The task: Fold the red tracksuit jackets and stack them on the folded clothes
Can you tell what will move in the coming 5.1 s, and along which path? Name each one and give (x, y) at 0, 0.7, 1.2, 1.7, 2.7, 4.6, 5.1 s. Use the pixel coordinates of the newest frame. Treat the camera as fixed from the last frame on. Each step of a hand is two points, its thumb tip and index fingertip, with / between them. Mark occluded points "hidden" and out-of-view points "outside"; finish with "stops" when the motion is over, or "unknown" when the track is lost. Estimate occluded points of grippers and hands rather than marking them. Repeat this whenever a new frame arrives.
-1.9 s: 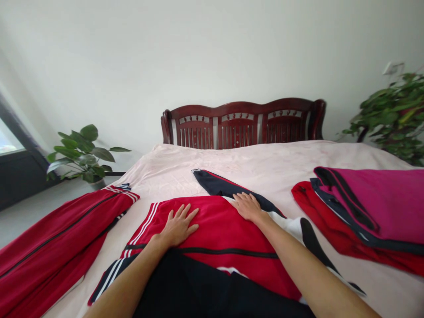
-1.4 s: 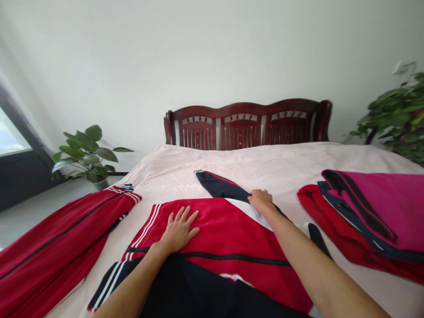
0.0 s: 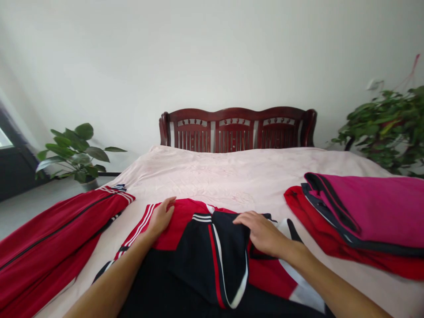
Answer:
red, navy and white tracksuit jacket: (215, 258) (210, 257) (211, 263) (209, 264) (213, 261) (211, 266) (210, 265)
left hand: (173, 205)/(175, 197) (145, 211)/(150, 211) (161, 225)/(171, 222) (160, 227)/(163, 232) unknown
right hand: (253, 233)/(232, 225) (274, 227)/(256, 223) (237, 246)/(231, 249) (262, 317)/(232, 316) (253, 244)/(245, 233) (205, 246)/(202, 234) (204, 232)/(202, 221)

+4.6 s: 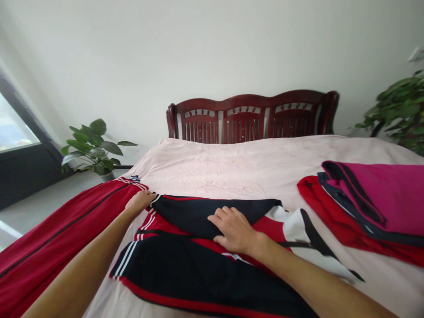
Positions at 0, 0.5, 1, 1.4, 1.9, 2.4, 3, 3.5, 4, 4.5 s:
right hand: (216, 233)/(213, 222) (215, 220)/(212, 210) (215, 222)/(206, 211) (244, 199)/(246, 201) (256, 204)/(253, 203) (246, 267)/(241, 264) (257, 239)/(257, 244) (212, 246)/(214, 222) (236, 239)/(238, 219) (264, 264)/(265, 240)

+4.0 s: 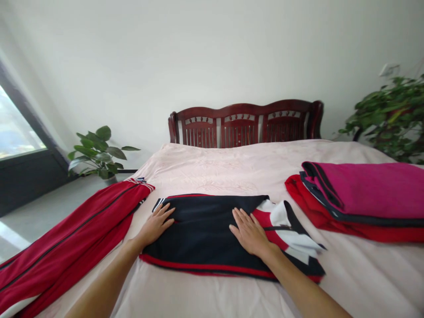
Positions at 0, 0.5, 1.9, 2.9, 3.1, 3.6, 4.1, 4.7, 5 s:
left hand: (172, 220)/(174, 208) (169, 241)/(172, 226) (221, 240)/(226, 222) (246, 256)/(247, 236) (246, 256)/(247, 234) (217, 237)/(220, 232) (182, 212)/(183, 210) (179, 210)/(178, 200) (174, 215)/(176, 207)
right hand: (231, 226)/(233, 211) (254, 243)/(255, 226) (248, 220)/(237, 205) (230, 211)/(223, 207) (224, 208)/(220, 205) (239, 217)/(233, 221) (223, 221)/(220, 218) (246, 205)/(252, 196) (244, 204)/(249, 194)

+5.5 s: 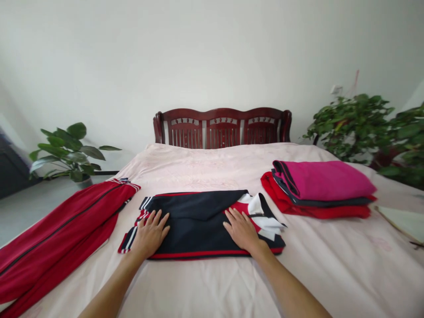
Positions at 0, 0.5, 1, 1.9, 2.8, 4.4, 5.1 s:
left hand: (167, 227)/(168, 214) (167, 226)/(168, 214) (167, 225)/(168, 215) (135, 230)/(130, 234) (141, 212)/(135, 213) (131, 231)/(132, 222) (158, 213)/(159, 204)

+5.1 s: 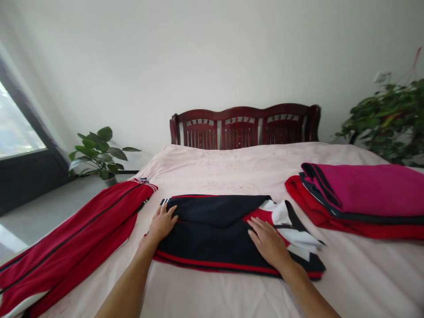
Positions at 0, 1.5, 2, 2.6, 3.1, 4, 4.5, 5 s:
left hand: (175, 215)/(176, 206) (183, 215)/(192, 206) (177, 217)/(186, 209) (183, 216)/(191, 215) (234, 245)/(239, 228) (177, 210)/(178, 205) (168, 207)/(163, 204) (167, 207)/(163, 204)
right hand: (250, 230)/(247, 221) (245, 194)/(245, 198) (237, 206)/(232, 198) (240, 216)/(235, 218) (243, 206)/(244, 197) (218, 224)/(217, 211) (219, 224)/(218, 212) (221, 224)/(225, 210)

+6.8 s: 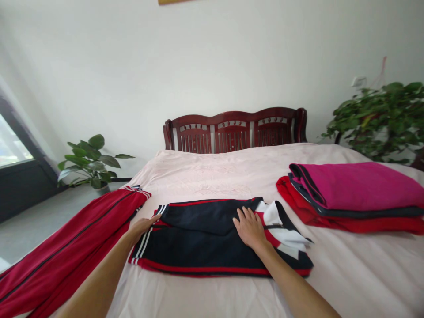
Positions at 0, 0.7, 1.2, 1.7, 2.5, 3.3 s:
red, navy and white tracksuit jacket: hidden (225, 238) (236, 235) (247, 236) stops
right hand: (235, 219)/(239, 209) (180, 200)/(176, 202) (203, 211)/(204, 206) (230, 212)/(228, 208) (217, 210)/(219, 197) (211, 205)/(214, 198)

